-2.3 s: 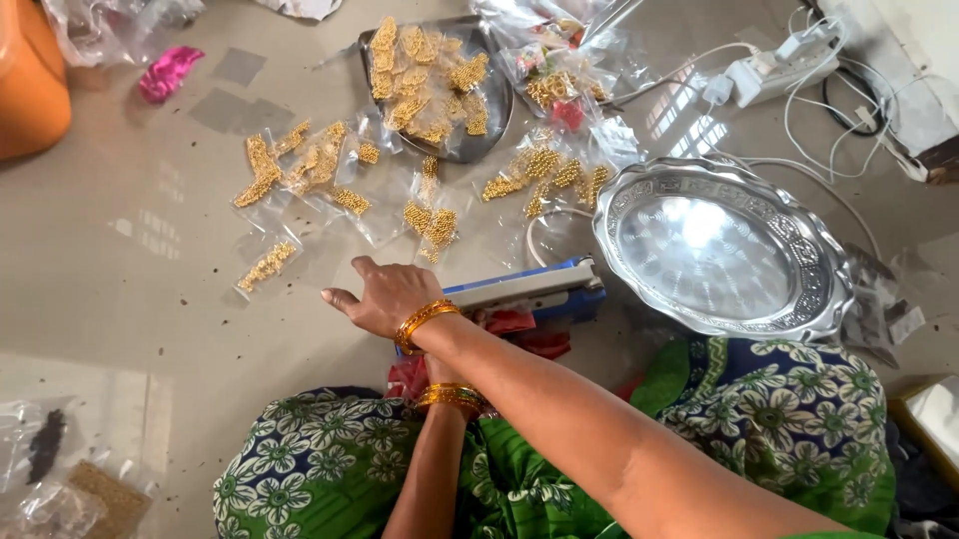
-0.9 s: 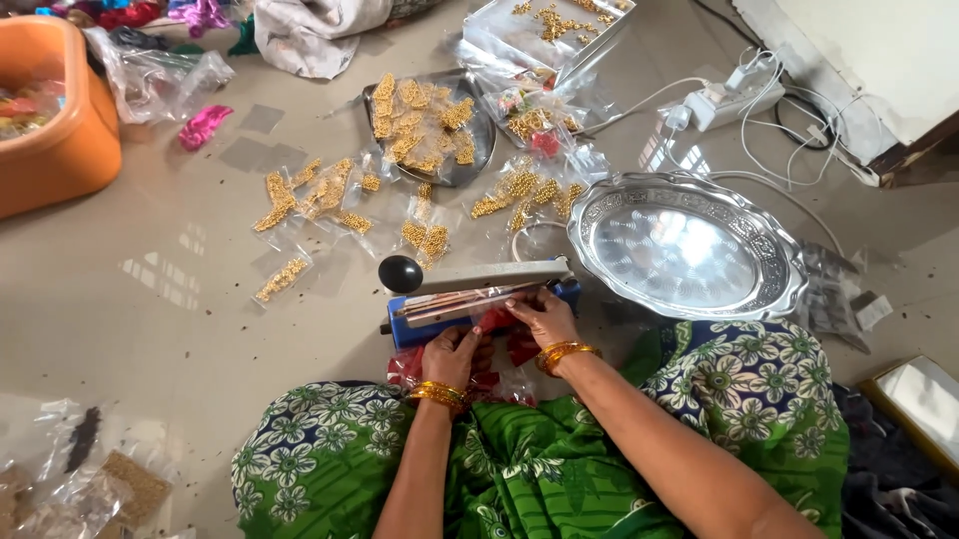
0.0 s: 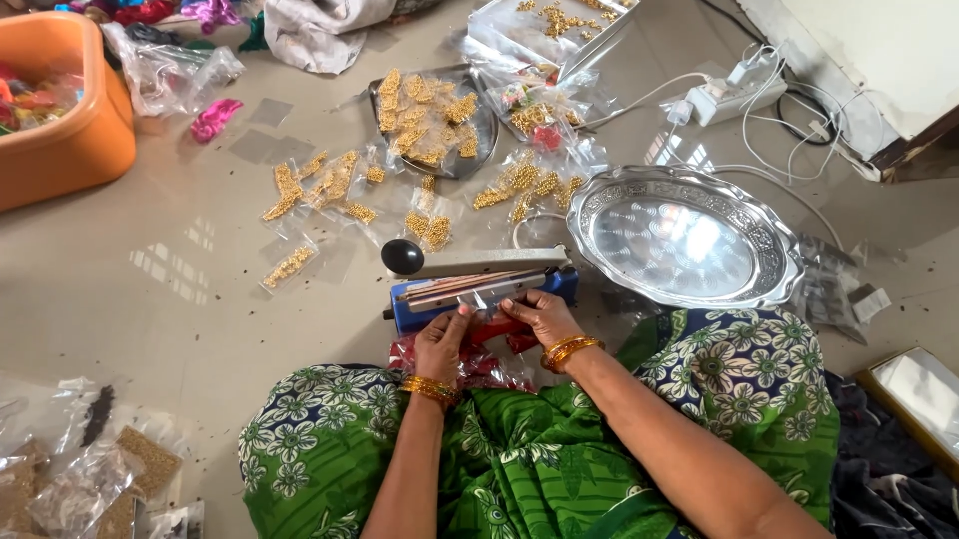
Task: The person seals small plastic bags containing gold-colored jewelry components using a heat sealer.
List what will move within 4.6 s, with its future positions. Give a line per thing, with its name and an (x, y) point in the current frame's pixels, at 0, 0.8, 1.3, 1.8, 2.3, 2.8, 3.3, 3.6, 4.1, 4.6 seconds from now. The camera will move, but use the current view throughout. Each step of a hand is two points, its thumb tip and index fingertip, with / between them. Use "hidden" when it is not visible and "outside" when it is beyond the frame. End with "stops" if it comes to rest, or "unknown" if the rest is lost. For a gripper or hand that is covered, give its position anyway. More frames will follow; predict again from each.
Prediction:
left hand: (463, 309)/(474, 311) (469, 321)/(472, 326) (477, 334)/(483, 335) (476, 334)/(476, 333) (468, 326)/(461, 307) (461, 316)/(467, 311) (473, 325)/(477, 318) (470, 324)/(475, 318) (464, 308)/(465, 309) (461, 304)/(465, 314)
right hand: (505, 301)/(503, 305) (500, 319)/(503, 321) (504, 318)/(506, 321) (500, 322)/(503, 326) (500, 316)/(498, 313) (500, 313)/(496, 308) (504, 304)/(506, 301) (504, 303)/(505, 300) (492, 303)/(493, 302) (488, 290)/(494, 290)

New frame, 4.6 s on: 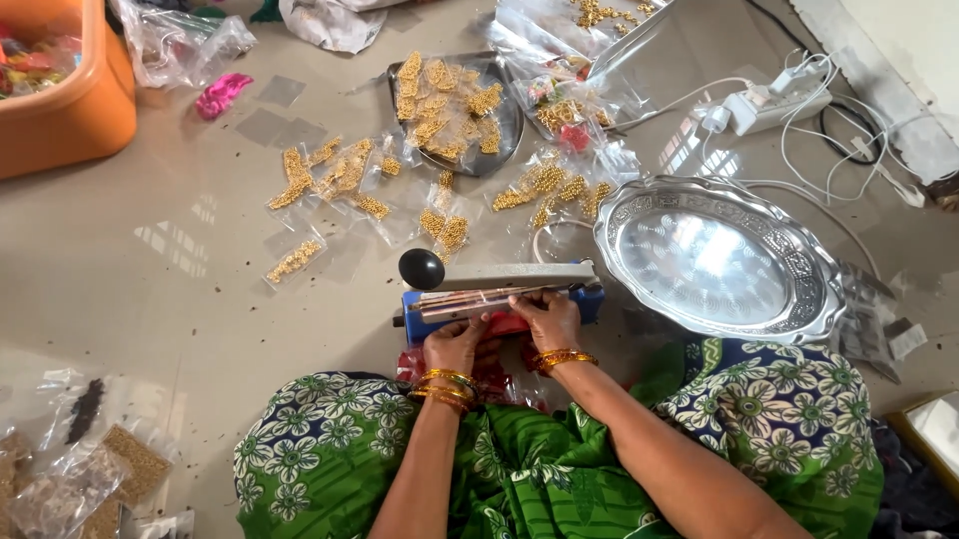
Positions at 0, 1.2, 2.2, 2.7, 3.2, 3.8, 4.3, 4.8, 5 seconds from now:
small clear bag with red contents: (505, 320) (497, 323) (507, 320) (490, 328) (473, 337) (495, 327) (511, 337) (539, 356) (539, 356)
left hand: (484, 313)/(485, 322) (454, 309)/(457, 313) (419, 319)/(442, 288) (467, 319)/(481, 331) (436, 315)/(460, 337) (480, 320)/(482, 325) (484, 344)/(492, 340) (440, 352)/(418, 333) (479, 358)/(474, 346)
right hand: (511, 299)/(517, 298) (335, 299)/(369, 286) (384, 333)/(395, 261) (485, 345)/(500, 303) (469, 353)/(466, 315) (516, 318)/(520, 310) (531, 321)/(528, 316) (564, 324)/(567, 319) (548, 340)/(548, 324)

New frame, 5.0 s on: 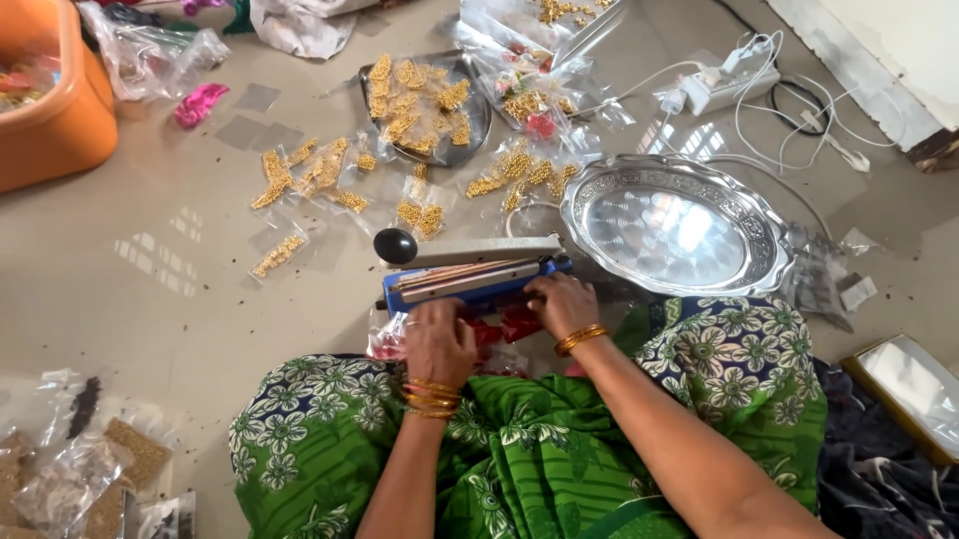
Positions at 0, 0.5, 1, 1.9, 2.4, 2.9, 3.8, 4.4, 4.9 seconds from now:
small clear bag with red contents: (518, 322) (519, 322) (516, 319) (486, 317) (480, 318) (485, 301) (486, 305) (484, 304) (476, 305)
left hand: (463, 321)/(458, 310) (491, 355)/(477, 356) (486, 333)/(473, 320) (445, 289)/(470, 302) (455, 299)/(451, 312) (460, 302)/(464, 312) (448, 318)/(443, 311) (451, 317)/(447, 311) (459, 308)/(456, 312)
right hand: (529, 306)/(529, 290) (523, 330)/(551, 306) (534, 305)/(536, 298) (505, 293)/(503, 304) (492, 299)/(499, 307) (507, 274)/(510, 280) (317, 286)/(357, 274) (332, 283)/(350, 252) (390, 272)/(387, 228)

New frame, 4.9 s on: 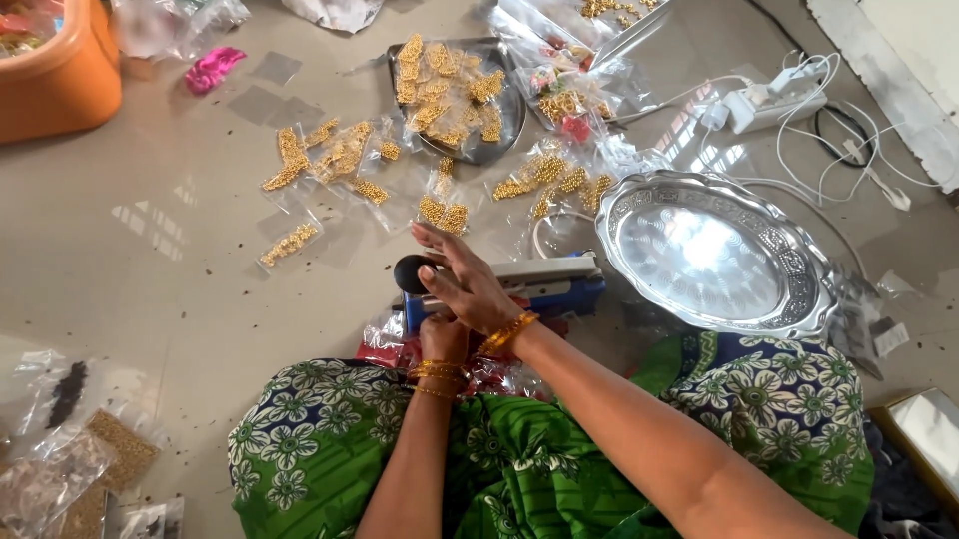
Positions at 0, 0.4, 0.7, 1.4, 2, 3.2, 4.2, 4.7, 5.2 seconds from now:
small clear bag with red contents: (489, 308) (483, 309) (478, 311) (494, 305) (498, 301) (500, 331) (505, 314) stops
left hand: (471, 309)/(467, 312) (469, 303)/(476, 309) (451, 295)/(464, 309) (470, 299)/(477, 309) (474, 306)/(479, 301) (509, 346)/(508, 322) (477, 310)/(485, 321) (474, 321)/(478, 319) (442, 322)/(471, 308)
right hand: (420, 272)/(417, 224) (480, 306)/(475, 278) (468, 329)/(487, 283) (517, 309)/(528, 287) (559, 317)/(567, 311) (525, 322)/(527, 314) (515, 302)/(519, 309) (422, 275)/(443, 233) (343, 294)/(368, 265)

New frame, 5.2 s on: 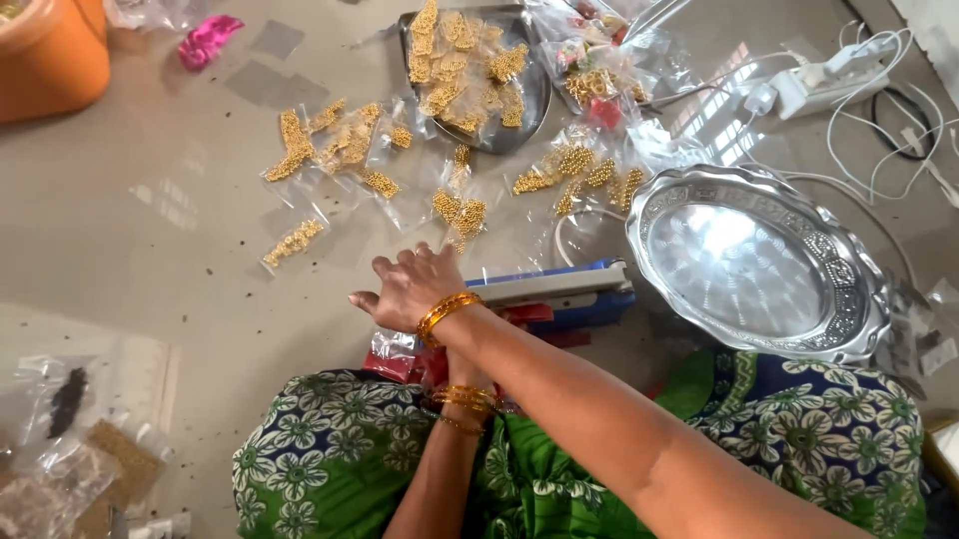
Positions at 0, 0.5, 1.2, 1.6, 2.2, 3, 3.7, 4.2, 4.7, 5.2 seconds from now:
small clear bag with red contents: (524, 313) (521, 302) (533, 292) (519, 301) (517, 297) (519, 298) (554, 338) (556, 341) (550, 346) (528, 343)
left hand: (457, 318)/(488, 304) (453, 305)/(491, 302) (506, 309)/(499, 289) (492, 302)/(505, 313) (490, 291)/(482, 280) (496, 290)/(488, 285) (483, 334)/(471, 330) (483, 341)/(475, 330) (524, 361)/(507, 325) (509, 337)/(514, 338)
right hand: (353, 299)/(380, 265) (346, 272)/(388, 257) (440, 324)/(439, 262) (545, 312)/(541, 299) (546, 297)/(549, 286) (545, 290)/(542, 295) (576, 319)/(583, 315) (587, 343)/(587, 315) (581, 336)/(576, 333) (543, 322)/(541, 315)

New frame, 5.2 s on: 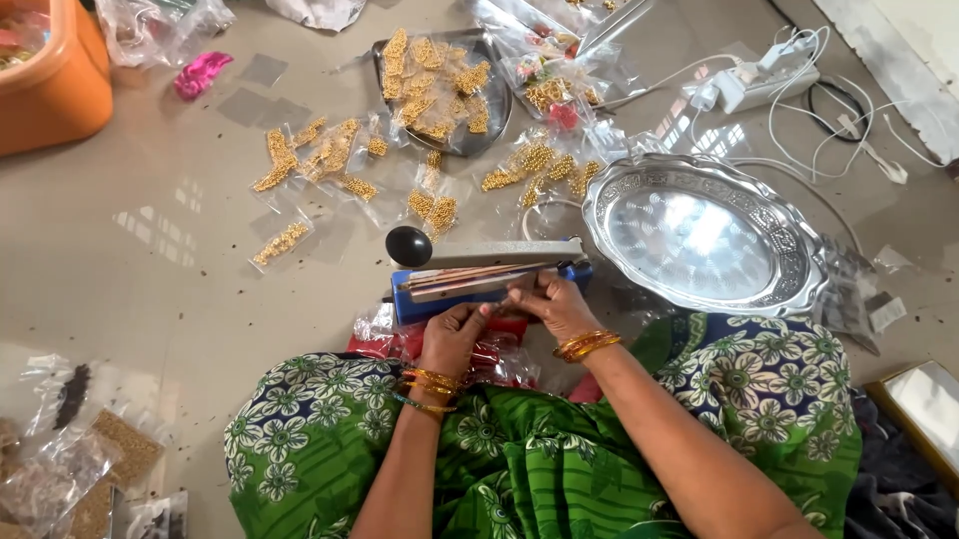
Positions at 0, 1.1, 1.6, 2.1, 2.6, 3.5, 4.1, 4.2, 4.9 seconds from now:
small clear bag with red contents: (505, 316) hidden (496, 288) (488, 286) (489, 284) (491, 280) (491, 280) (493, 279) (494, 301)
left hand: (487, 310)/(492, 314) (476, 300)/(485, 309) (453, 294)/(450, 280) (459, 285)/(453, 266) (468, 305)/(472, 301) (471, 289)/(475, 293) (468, 278)/(462, 270) (470, 276)/(467, 271) (476, 299)/(478, 300)
right hand: (517, 295)/(515, 290) (461, 263)/(473, 246) (337, 257)/(358, 233) (335, 248)/(370, 242) (396, 230)/(399, 194) (543, 282)/(537, 277) (521, 277)/(522, 272) (517, 275)/(516, 274) (512, 297)/(511, 292)

